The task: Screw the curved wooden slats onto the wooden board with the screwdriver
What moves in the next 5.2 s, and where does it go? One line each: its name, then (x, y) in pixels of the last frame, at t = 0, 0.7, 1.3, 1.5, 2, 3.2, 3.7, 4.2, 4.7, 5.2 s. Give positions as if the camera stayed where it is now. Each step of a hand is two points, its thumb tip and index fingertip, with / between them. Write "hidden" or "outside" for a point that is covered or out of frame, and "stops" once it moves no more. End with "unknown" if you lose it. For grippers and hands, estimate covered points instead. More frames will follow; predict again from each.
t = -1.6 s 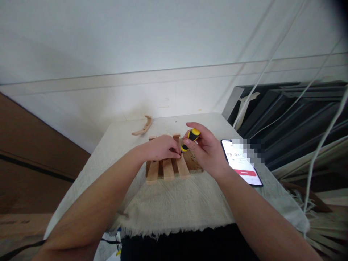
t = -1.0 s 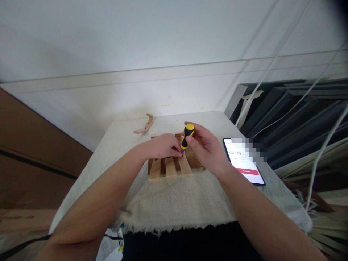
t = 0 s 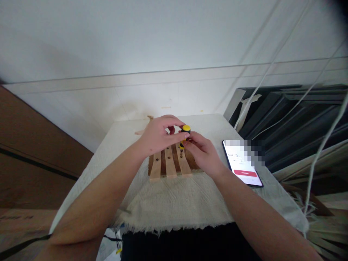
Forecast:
left hand: (189, 135)/(186, 130) (185, 137)/(184, 121) (189, 136)/(184, 130) (181, 132)/(184, 129) (181, 129)/(183, 124) (189, 132)/(182, 132) (186, 131)/(183, 132) (188, 132)/(183, 132) (185, 133)/(183, 131) (188, 131)/(184, 129)

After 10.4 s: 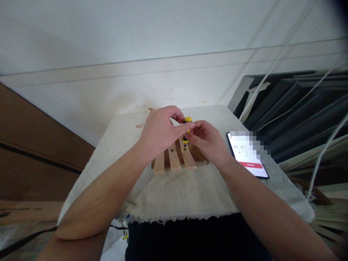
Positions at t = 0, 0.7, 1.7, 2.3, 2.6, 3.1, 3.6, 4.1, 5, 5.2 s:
yellow and black screwdriver: (186, 131) (186, 133) (185, 133) (186, 134) (186, 134) (187, 134) (185, 134) (189, 134) (196, 124) (196, 124)
curved wooden slat: (151, 111) (151, 111) (151, 111) (151, 111) (151, 111) (151, 111) (151, 111) (148, 113) (146, 114) (146, 117)
left hand: (191, 123)/(185, 122) (190, 124)/(189, 124) (189, 124)/(189, 124) (191, 126)/(188, 124) (192, 125)/(184, 129) (193, 126)/(185, 129) (189, 128)/(186, 126) (189, 121)/(184, 119) (146, 125)/(145, 111) (148, 135)/(146, 126)
right hand: (185, 135)/(189, 130) (185, 136)/(188, 132) (185, 136)/(187, 131) (185, 136)/(185, 132) (184, 137)/(185, 131) (187, 136)/(187, 131) (185, 137)/(186, 132) (185, 136)/(187, 132) (195, 126)/(192, 121) (195, 126)/(192, 122)

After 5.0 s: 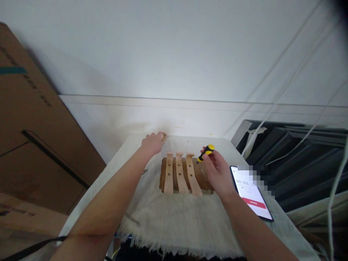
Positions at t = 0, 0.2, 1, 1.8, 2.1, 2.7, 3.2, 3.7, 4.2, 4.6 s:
yellow and black screwdriver: (205, 154) (205, 154) (215, 155) (211, 153) (209, 155) (209, 155) (213, 153) (228, 149) (170, 185) (137, 178)
curved wooden slat: (163, 138) (162, 140) (194, 137) (205, 169) (203, 170) (203, 171) (204, 170) (203, 175) stops
left hand: (160, 146)/(161, 135) (160, 155)/(159, 147) (194, 148)/(190, 147) (212, 185)/(208, 188) (206, 189)/(207, 191) (210, 191)/(210, 192) (223, 207)/(214, 194) (169, 148)/(166, 153) (134, 151)/(131, 154) (133, 167)/(133, 169)
right hand: (204, 155)/(202, 150) (204, 155)/(201, 151) (217, 149)/(212, 150) (203, 155)/(203, 154) (202, 157)/(202, 157) (204, 158)/(204, 158) (209, 157)/(207, 152) (222, 150)/(222, 144) (168, 193)/(171, 182) (138, 186)/(135, 172)

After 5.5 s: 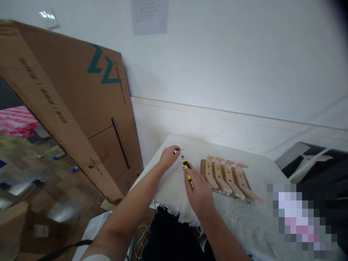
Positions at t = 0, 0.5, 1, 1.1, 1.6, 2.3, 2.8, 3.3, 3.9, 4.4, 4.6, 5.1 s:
yellow and black screwdriver: (186, 170) (345, 158) (284, 158) (283, 157) (275, 159) (269, 161) (272, 162) (266, 162) (264, 161) (260, 159) stops
small dark screw: (181, 150) (244, 155) (251, 167) (251, 166) hidden hidden hidden (245, 170) stops
left hand: (179, 151)/(180, 151) (252, 160)/(251, 162) (253, 167)/(258, 170) (252, 168)/(256, 172) (245, 169)/(245, 173) (247, 172)/(244, 175) (245, 170)/(241, 174) (244, 170)/(241, 174) (244, 170)/(239, 172) (247, 159)/(250, 161) (251, 155)/(255, 153) (262, 158)/(265, 151)
right hand: (188, 175)/(183, 169) (342, 161)/(338, 158) (285, 160)/(290, 159) (283, 161)/(286, 160) (279, 161)/(280, 162) (275, 161)/(277, 163) (276, 161)/(274, 159) (269, 163)/(269, 156) (262, 163)/(260, 154) (258, 163)/(256, 156) (260, 163)/(255, 157) (258, 162)/(253, 154)

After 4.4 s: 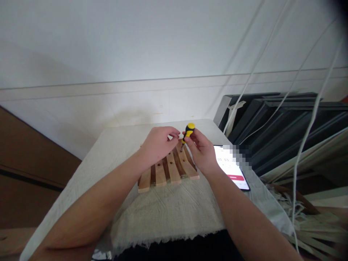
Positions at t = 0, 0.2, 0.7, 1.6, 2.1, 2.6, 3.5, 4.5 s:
left hand: (176, 138)/(181, 138) (177, 133)/(182, 128) (186, 132)/(188, 123) (188, 137)/(185, 134) (186, 135)/(185, 136) (186, 136)/(186, 134) (186, 135)/(184, 140) (185, 135)/(184, 141)
right hand: (186, 140)/(184, 131) (188, 138)/(183, 133) (184, 139)/(180, 130) (184, 141)/(183, 133) (183, 140)/(181, 134) (183, 140)/(181, 135) (183, 140)/(181, 137) (183, 140)/(182, 139)

